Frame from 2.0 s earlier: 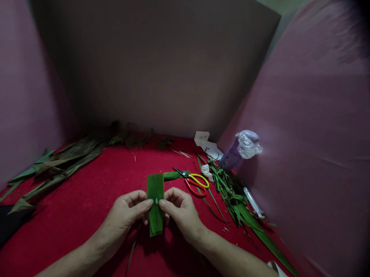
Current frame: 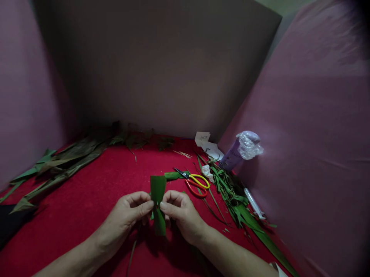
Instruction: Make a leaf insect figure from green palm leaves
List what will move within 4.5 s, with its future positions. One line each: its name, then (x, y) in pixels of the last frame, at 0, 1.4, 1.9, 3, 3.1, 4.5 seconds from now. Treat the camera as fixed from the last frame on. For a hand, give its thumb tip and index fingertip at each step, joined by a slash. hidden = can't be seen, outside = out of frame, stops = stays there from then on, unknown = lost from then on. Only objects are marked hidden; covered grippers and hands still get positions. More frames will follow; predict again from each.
left hand: (156, 203)/(154, 209) (155, 200)/(155, 202) (154, 199)/(151, 204) stops
right hand: (162, 205)/(164, 208) (160, 204)/(163, 207) (160, 207)/(159, 210) (160, 211)/(157, 210) (160, 207)/(158, 209) (159, 203)/(162, 207)

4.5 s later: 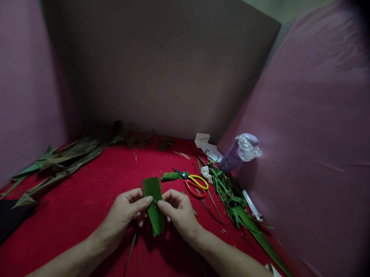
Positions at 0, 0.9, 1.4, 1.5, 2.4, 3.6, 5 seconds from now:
folded green palm leaf strip: (155, 203) (157, 202) (157, 202) (157, 202) (156, 201) (152, 195) (155, 198)
right hand: (158, 201)/(161, 205) (160, 198)/(164, 205) (163, 199)/(165, 205) (163, 200)/(165, 205) (160, 200)/(161, 204) (161, 211)/(157, 196) (162, 201)/(162, 207)

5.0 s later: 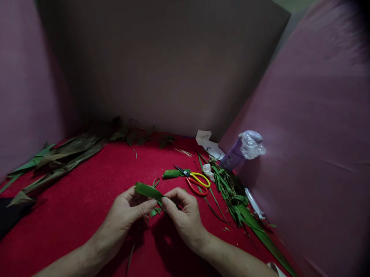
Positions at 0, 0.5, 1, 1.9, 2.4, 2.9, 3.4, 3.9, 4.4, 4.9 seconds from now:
folded green palm leaf strip: (157, 196) (162, 190) (167, 183) (160, 189) (157, 188) (153, 189) (152, 192) (156, 189) (155, 191) (156, 185)
woven leaf insect body with loop and long tails: (156, 210) (156, 210) (156, 199) (163, 202) (161, 200) (158, 198) (158, 201) stops
left hand: (158, 200)/(154, 197) (158, 199)/(156, 190) (150, 193)/(148, 193) (162, 205)/(162, 192) (160, 203)/(161, 190) (158, 199)/(159, 192) (156, 201)/(159, 191) (158, 202)/(160, 191) stops
right hand: (164, 199)/(164, 206) (167, 193)/(168, 200) (171, 186)/(172, 192) (170, 194)/(167, 198) (171, 196)/(167, 198) (170, 206)/(161, 196) (167, 200)/(165, 190) (167, 195)/(169, 200) (166, 196)/(170, 201) (171, 193)/(169, 195)

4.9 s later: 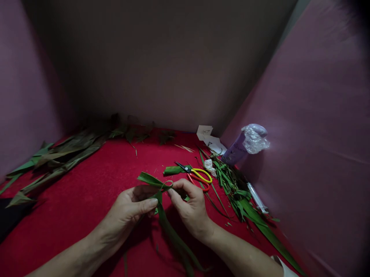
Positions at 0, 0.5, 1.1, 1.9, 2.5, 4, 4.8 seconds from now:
folded green palm leaf strip: (156, 183) (151, 189) (150, 190) (146, 197) (146, 197) (144, 198) (145, 209)
left hand: (159, 202)/(160, 190) (158, 199)/(159, 189) (156, 200)/(158, 190) (157, 202)/(161, 195) (156, 205)/(158, 191) (155, 201)/(157, 193) (157, 209)/(159, 197)
right hand: (171, 190)/(170, 192) (170, 203)/(164, 195) (167, 202)/(161, 198) (171, 197)/(167, 198) (171, 200)/(166, 204) (170, 201)/(167, 200) (162, 220)/(157, 206)

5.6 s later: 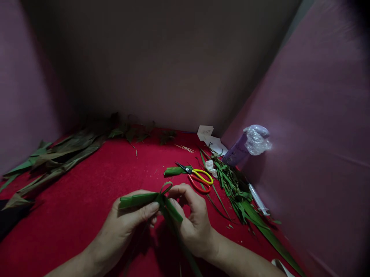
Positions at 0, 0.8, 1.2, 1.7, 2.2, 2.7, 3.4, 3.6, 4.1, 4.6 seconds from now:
folded green palm leaf strip: (148, 199) (148, 200) (148, 202) (147, 201) (145, 211) (144, 209) (149, 207) (150, 207) (152, 203) (158, 200)
left hand: (159, 204)/(159, 208) (160, 207)/(162, 202) (160, 208)/(162, 203) (157, 207)/(159, 201) (157, 210)/(159, 201) (156, 210)/(158, 200) (162, 213)/(165, 204) (162, 213)/(166, 204) (164, 213)/(161, 210) (157, 202)/(159, 201)
right hand: (174, 205)/(169, 199) (172, 202)/(168, 205) (171, 204)/(167, 206) (172, 203)/(168, 205) (170, 208)/(168, 210) (172, 216)/(162, 209) (166, 206)/(168, 206) (166, 208)/(170, 207) (165, 204)/(172, 203) (161, 207)/(168, 203)

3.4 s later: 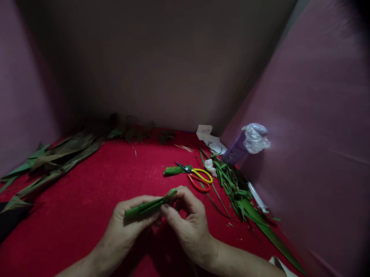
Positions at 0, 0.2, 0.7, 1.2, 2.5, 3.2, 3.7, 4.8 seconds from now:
folded green palm leaf strip: (148, 207) (149, 207) (151, 203) (157, 200) (157, 199) (159, 200) (160, 196) (158, 203)
woven leaf insect body with loop and long tails: (166, 201) (166, 201) (166, 201) (159, 209) (159, 207) (160, 208) (163, 204) (159, 211)
left hand: (161, 212)/(164, 204) (161, 212)/(165, 204) (163, 213)/(160, 210) (156, 201)/(158, 200) (153, 202)/(158, 203) (156, 201)/(158, 202) (157, 193)/(157, 193) (160, 204)/(156, 210)
right hand: (165, 206)/(167, 206) (165, 207)/(169, 206) (164, 203)/(171, 203) (160, 207)/(167, 203) (163, 198)/(164, 203) (163, 200)/(167, 205) (166, 192)/(170, 197) (163, 201)/(168, 207)

